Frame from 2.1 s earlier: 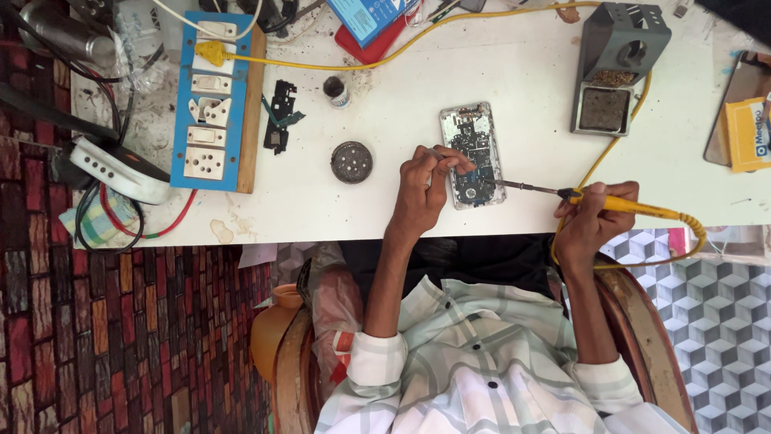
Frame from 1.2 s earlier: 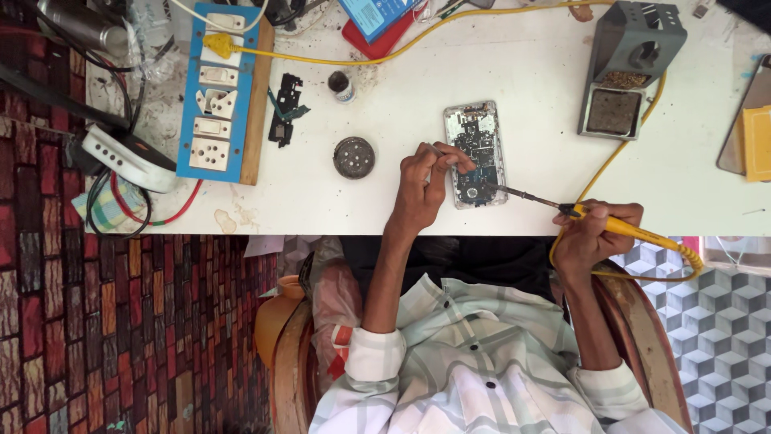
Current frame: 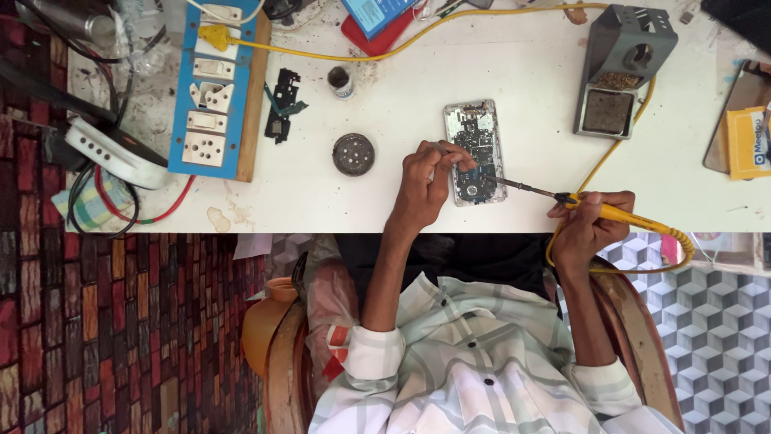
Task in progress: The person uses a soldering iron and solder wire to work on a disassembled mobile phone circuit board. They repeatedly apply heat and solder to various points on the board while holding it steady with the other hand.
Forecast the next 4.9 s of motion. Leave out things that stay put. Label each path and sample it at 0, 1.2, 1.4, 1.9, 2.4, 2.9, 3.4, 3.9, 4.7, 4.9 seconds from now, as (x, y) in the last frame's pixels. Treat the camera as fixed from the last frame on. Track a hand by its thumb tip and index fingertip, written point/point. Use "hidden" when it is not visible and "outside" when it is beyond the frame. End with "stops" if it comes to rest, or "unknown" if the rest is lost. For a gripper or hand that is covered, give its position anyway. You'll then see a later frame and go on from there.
right hand: (596, 192)/(593, 201) (607, 179)/(600, 192) (606, 178)/(599, 192) (609, 184)/(602, 196) (612, 182)/(603, 194) (607, 177)/(600, 189) (608, 183)/(600, 196) (608, 190)/(603, 199) (609, 181)/(602, 192) (606, 179)/(602, 192)

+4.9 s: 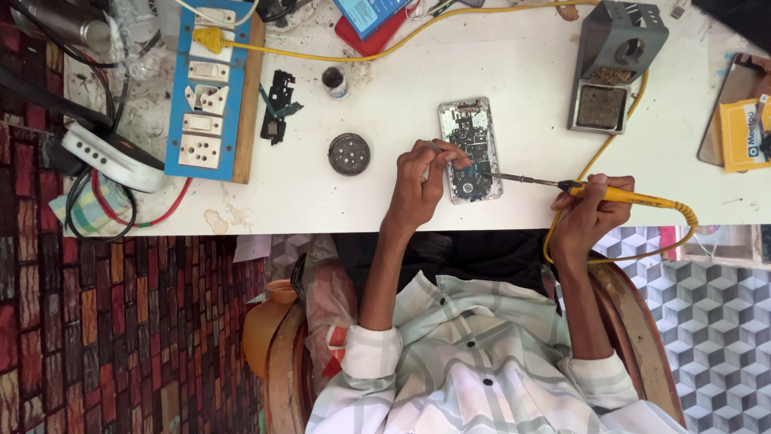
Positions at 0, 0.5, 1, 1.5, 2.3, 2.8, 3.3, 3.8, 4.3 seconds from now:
right hand: (600, 174)/(596, 187) (603, 170)/(595, 183) (602, 177)/(595, 190) (602, 179)/(595, 190) (599, 179)/(593, 188) (597, 182)/(590, 190) (595, 183)/(590, 191) (596, 185)/(590, 191) (590, 187)/(588, 191)

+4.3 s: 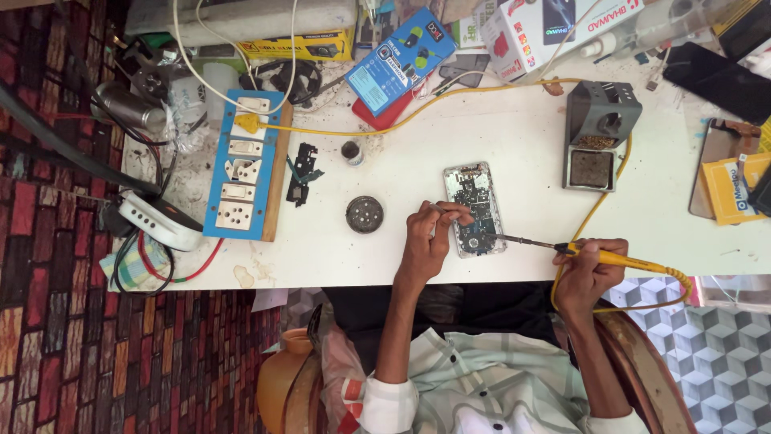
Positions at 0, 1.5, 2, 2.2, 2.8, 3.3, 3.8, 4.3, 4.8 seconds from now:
yellow soldering iron: (578, 251) (594, 218) (582, 222) (575, 219) (577, 214) stops
opened phone with exposed circuit board: (475, 210) (475, 210) (475, 210) (475, 210) (475, 210) (479, 210) (481, 217) (485, 221) (495, 221)
metal tweezers: (445, 211) (444, 206) (416, 198) (428, 196) (426, 199) (457, 191) (467, 189) (456, 171) (447, 180)
left hand: (451, 209)/(461, 219) (450, 206)/(463, 209) (412, 190)/(432, 190) (418, 186)/(440, 186) (415, 187)/(433, 183) (471, 199)/(456, 182) (469, 199)/(458, 188) (468, 167)/(457, 161) (446, 176)/(459, 179)
right hand: (591, 242)/(590, 246) (615, 208)/(595, 212) (597, 210)/(588, 218) (589, 209)/(580, 214) (588, 205)/(578, 210) (592, 204)/(583, 211) stops

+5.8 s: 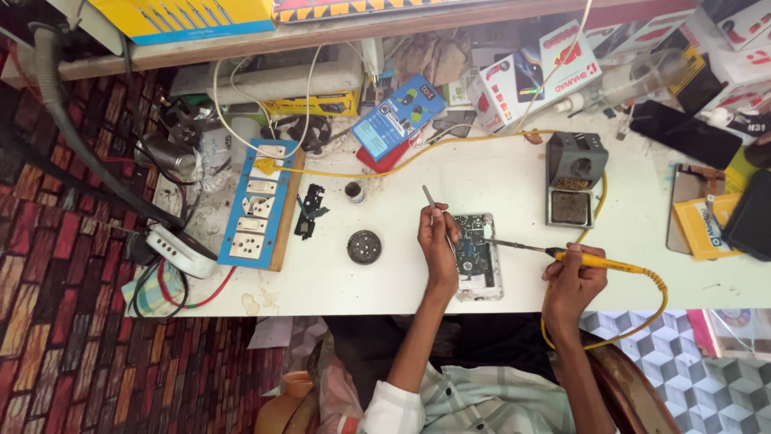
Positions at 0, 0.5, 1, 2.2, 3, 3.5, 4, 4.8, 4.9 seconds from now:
yellow soldering iron: (566, 256) (565, 257) (568, 256) (583, 266) (580, 269) (573, 267) stops
metal tweezers: (440, 219) (457, 224) (455, 222) (454, 226) (446, 224) (438, 227) (433, 213) (444, 222) (445, 221)
left hand: (437, 208)/(449, 210) (468, 224)/(476, 227) (465, 225)/(466, 225) (462, 226)/(464, 217) (455, 229)/(432, 195) (445, 244)/(440, 225) (440, 211)/(449, 204) (452, 219)/(458, 217) (452, 219)/(457, 216)
right hand: (575, 246)/(571, 249) (575, 246)/(570, 250) (576, 246)/(572, 251) (597, 251)/(587, 267) (591, 254)/(586, 268) (588, 253)/(582, 267) (595, 256)/(588, 265) (587, 250)/(584, 258) (589, 249)/(586, 257)

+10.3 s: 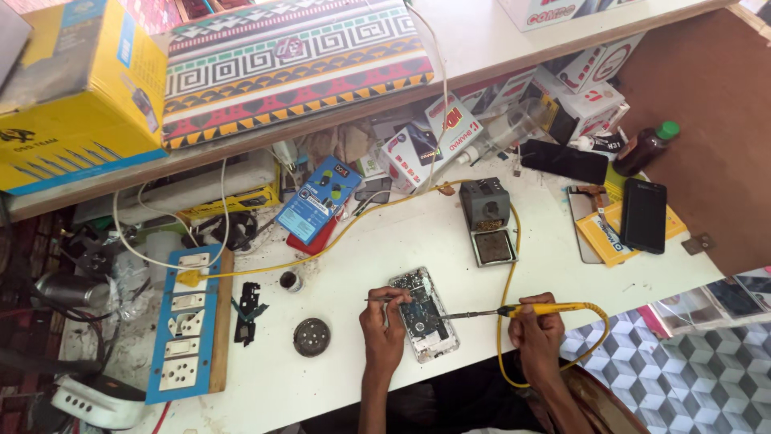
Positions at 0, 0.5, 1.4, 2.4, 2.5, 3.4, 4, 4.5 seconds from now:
yellow soldering iron: (518, 311) (519, 310) (505, 312) (503, 308) (502, 308) (515, 314) stops
left hand: (395, 297)/(399, 293) (394, 301)/(398, 299) (393, 300)/(397, 297) (396, 304)/(397, 301) (397, 304)/(396, 302) (397, 306)/(397, 308) stops
right hand: (526, 301)/(523, 305) (529, 301)/(529, 307) (517, 301)/(516, 307) (512, 292)/(511, 304) (510, 290)/(510, 304) (527, 302)/(526, 306) stops

